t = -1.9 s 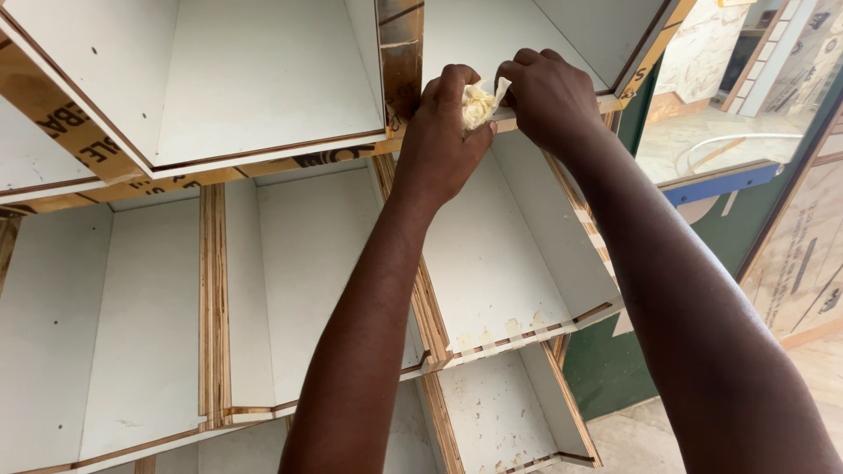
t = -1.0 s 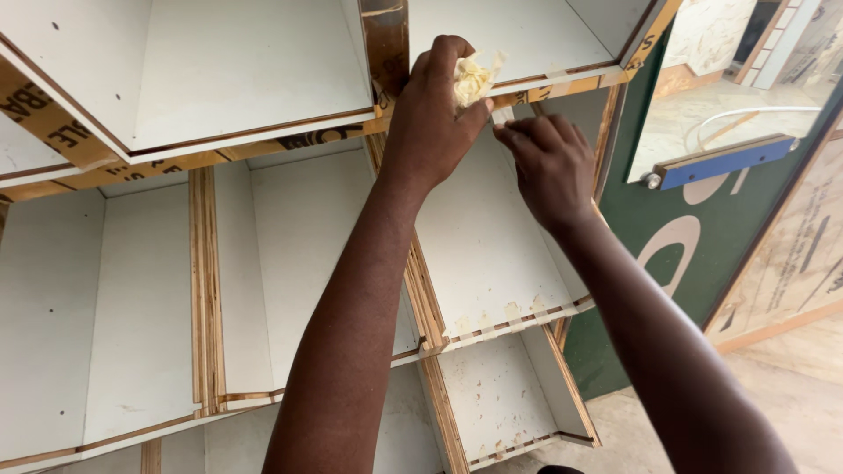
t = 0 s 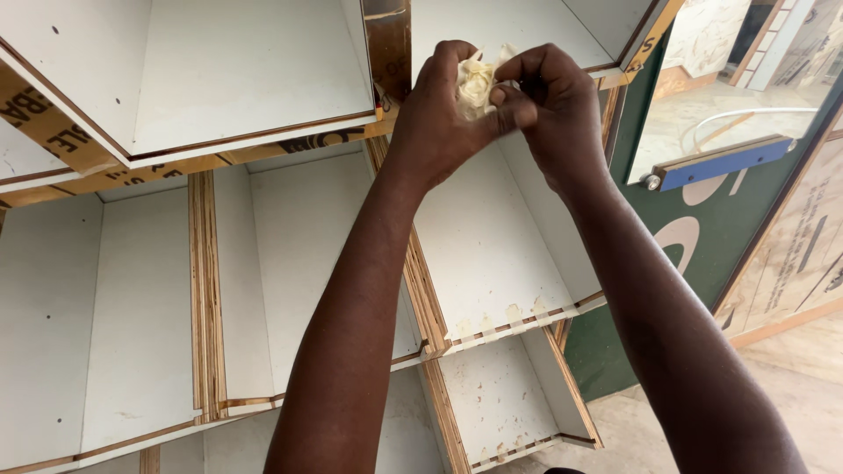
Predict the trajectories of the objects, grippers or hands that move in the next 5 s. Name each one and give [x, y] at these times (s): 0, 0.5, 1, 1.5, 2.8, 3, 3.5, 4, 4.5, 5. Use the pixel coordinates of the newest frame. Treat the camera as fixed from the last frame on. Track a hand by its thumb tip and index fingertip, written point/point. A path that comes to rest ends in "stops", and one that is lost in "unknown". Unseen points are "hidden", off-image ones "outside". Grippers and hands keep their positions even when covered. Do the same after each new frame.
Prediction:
crumpled wad of cream masking tape: [477, 87] [481, 87] [480, 88] [481, 87] [481, 89] [481, 90] [483, 95] [488, 107] [494, 118] [498, 124]
small piece of masking tape: hidden hidden hidden hidden [551, 93] [555, 109] [494, 190] [527, 96] hidden hidden
left hand: [524, 121]/[471, 56] [500, 106]/[472, 60] [500, 110]/[472, 63] [502, 110]/[471, 62] [500, 112]/[472, 65] [501, 113]/[473, 65] [503, 119]/[477, 71] [513, 143]/[486, 86] [505, 139]/[497, 103] [507, 145]/[497, 106]
right hand: [496, 88]/[506, 76] [579, 54]/[561, 53] [578, 62]/[564, 63] [557, 62]/[562, 56] [557, 90]/[560, 86] [559, 118]/[558, 115] [485, 199]/[492, 184] [515, 102]/[518, 92] [620, 35]/[606, 27] [614, 51]/[613, 57]

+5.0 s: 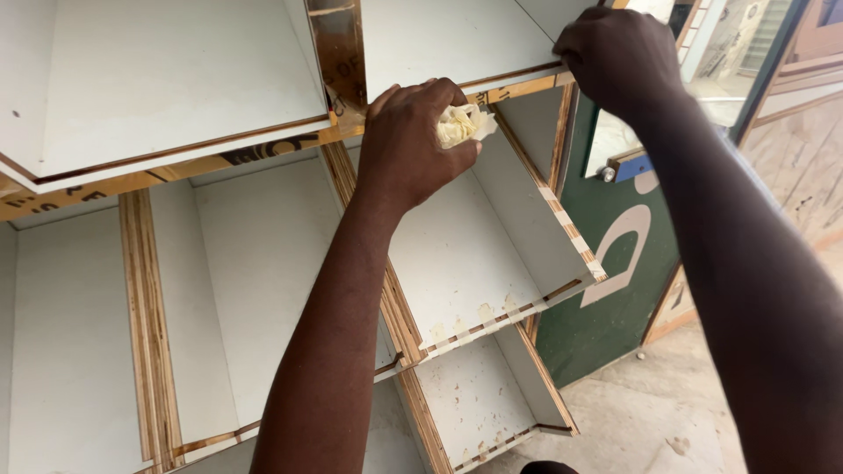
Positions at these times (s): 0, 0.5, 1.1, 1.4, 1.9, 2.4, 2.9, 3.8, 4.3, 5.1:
long translucent strip of tape: hidden hidden hidden hidden hidden hidden hidden [561, 77] [538, 49] [598, 79]
right hand: [568, 47]/[567, 53] [561, 88]/[549, 74] [560, 82]/[550, 70] [577, 74]/[558, 67] [572, 82]/[557, 76] [564, 84]/[553, 78] [571, 95]/[555, 84] [579, 77]/[567, 85] [577, 46]/[575, 68] [649, 64]/[655, 75]

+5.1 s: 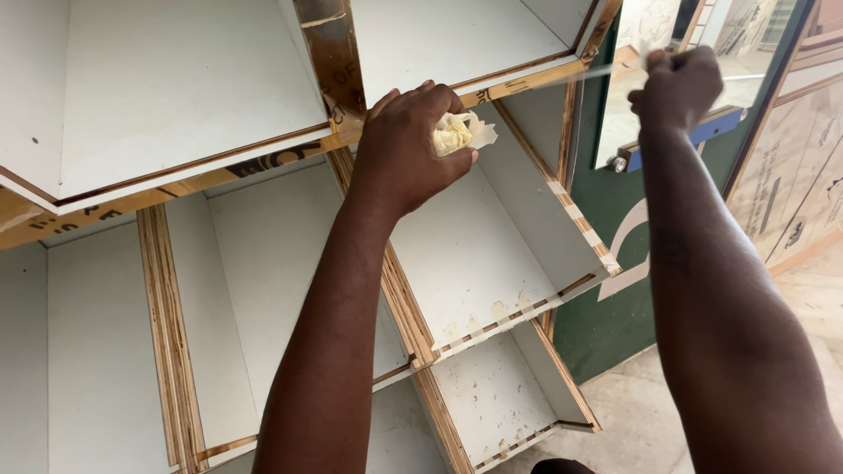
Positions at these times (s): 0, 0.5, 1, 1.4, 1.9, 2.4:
crumpled wad of cream masking tape: [458, 133] [459, 135] [459, 140] [516, 154] [478, 254] [547, 373]
long translucent strip of tape: [606, 70] [635, 126] [672, 196] [710, 267] hidden hidden
left hand: [471, 155]/[455, 116] [471, 159]/[459, 118] [473, 164]/[456, 119] [551, 175]/[529, 129] [521, 260]/[499, 227] [532, 364]/[544, 262]

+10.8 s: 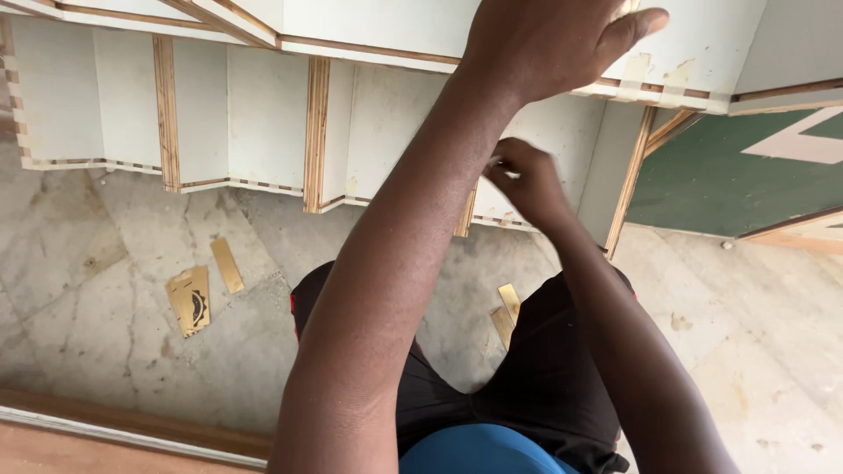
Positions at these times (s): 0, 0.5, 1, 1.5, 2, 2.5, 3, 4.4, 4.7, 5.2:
crumpled wad of cream masking tape: [624, 8] hidden hidden hidden hidden hidden hidden outside outside outside
right hand: [495, 163]/[498, 144] outside/[686, 4] [581, 52]/[586, 32] [569, 51]/[587, 38] [544, 76]/[563, 51] [533, 123]/[536, 115] [537, 117]/[529, 96] [508, 90]/[525, 59] [565, 129]/[569, 118] outside

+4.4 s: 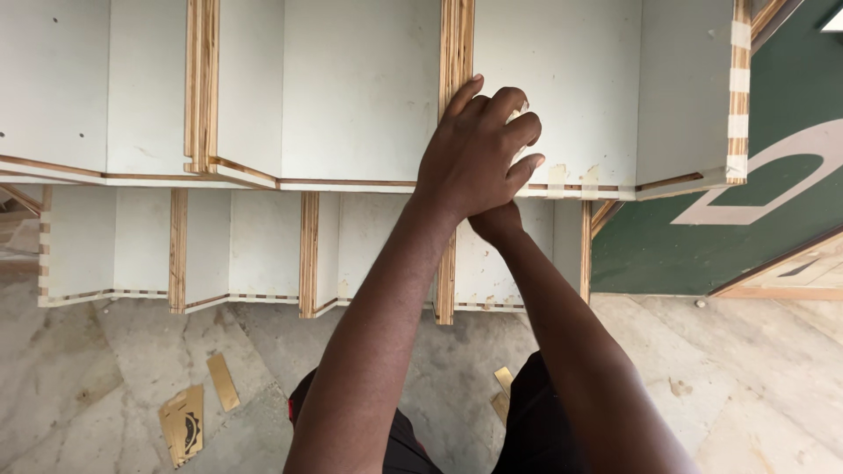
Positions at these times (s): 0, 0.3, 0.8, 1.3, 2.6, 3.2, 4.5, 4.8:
crumpled wad of cream masking tape: [518, 121] [524, 123] [540, 115] [537, 121] [527, 131] [527, 132] [547, 136] [546, 135]
left hand: [536, 159]/[524, 140] [567, 181]/[534, 123] [542, 138]/[544, 102] [544, 138]/[541, 105] [539, 139]/[533, 118] [554, 150]/[536, 121] [553, 155]/[545, 120] [554, 154]/[543, 121]
right hand: [464, 202]/[473, 178] [509, 228]/[510, 220] [559, 114]/[558, 105] [538, 167]/[537, 165] [522, 225]/[522, 217] [482, 249]/[482, 226] [579, 174]/[577, 170] [573, 169]/[577, 166]

